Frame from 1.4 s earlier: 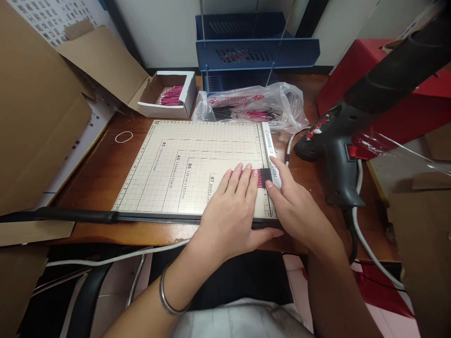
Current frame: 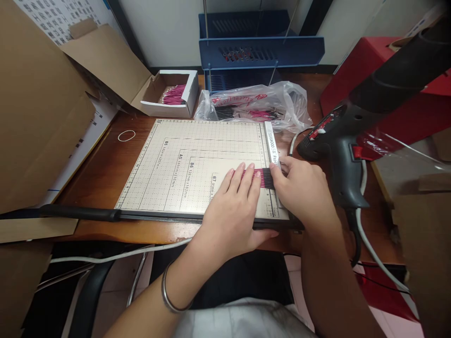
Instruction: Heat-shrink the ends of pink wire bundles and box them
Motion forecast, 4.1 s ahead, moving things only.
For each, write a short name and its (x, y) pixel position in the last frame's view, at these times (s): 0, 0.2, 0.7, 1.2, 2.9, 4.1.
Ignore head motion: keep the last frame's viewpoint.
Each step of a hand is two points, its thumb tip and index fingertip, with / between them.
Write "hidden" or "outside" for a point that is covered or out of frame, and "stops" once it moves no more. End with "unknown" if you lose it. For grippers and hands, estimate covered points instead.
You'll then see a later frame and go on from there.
black heat gun: (359, 117) (359, 117) (359, 117) (359, 117) (359, 117) (380, 95)
right hand: (273, 164)/(273, 172) (270, 163)/(274, 172) (272, 173)/(271, 167) (277, 178)/(274, 158) unknown

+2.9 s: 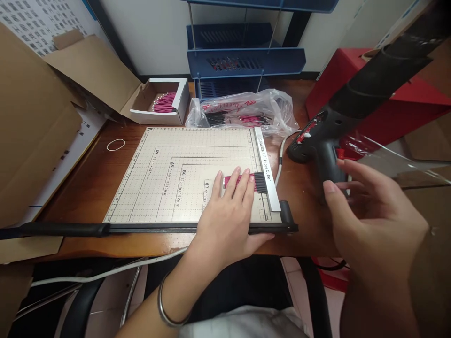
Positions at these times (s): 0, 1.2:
black heat gun: (347, 111) (356, 101)
left hand: (274, 232)/(252, 178) (219, 193)/(218, 176)

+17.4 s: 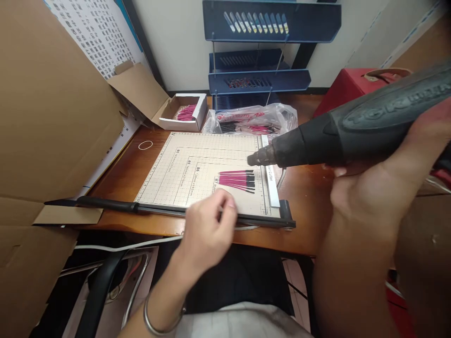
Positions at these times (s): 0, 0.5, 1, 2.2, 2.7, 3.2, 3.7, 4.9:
bundle of pink wires with black tips: (237, 180) (237, 180) (237, 180) (237, 180) (237, 180) (240, 181) (239, 186) (240, 191)
black heat gun: hidden hidden (348, 120) (344, 120) (338, 132) stops

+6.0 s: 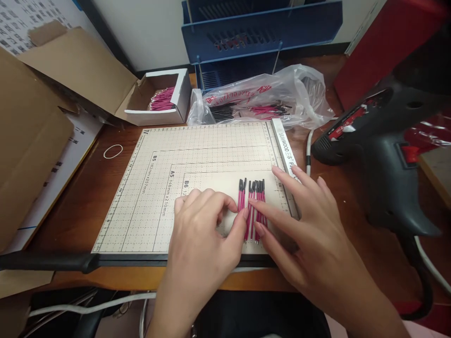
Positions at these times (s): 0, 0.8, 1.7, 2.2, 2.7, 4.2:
left hand: (240, 208)/(235, 218) (238, 206)/(233, 219) (239, 211)/(239, 211) (242, 211)/(236, 215) (242, 212)/(236, 214) (241, 206)/(236, 231)
right hand: (266, 226)/(254, 206) (264, 228)/(254, 204) (261, 186)/(262, 185) (253, 186)/(249, 186) (252, 184)/(253, 176) (385, 186)/(414, 148)

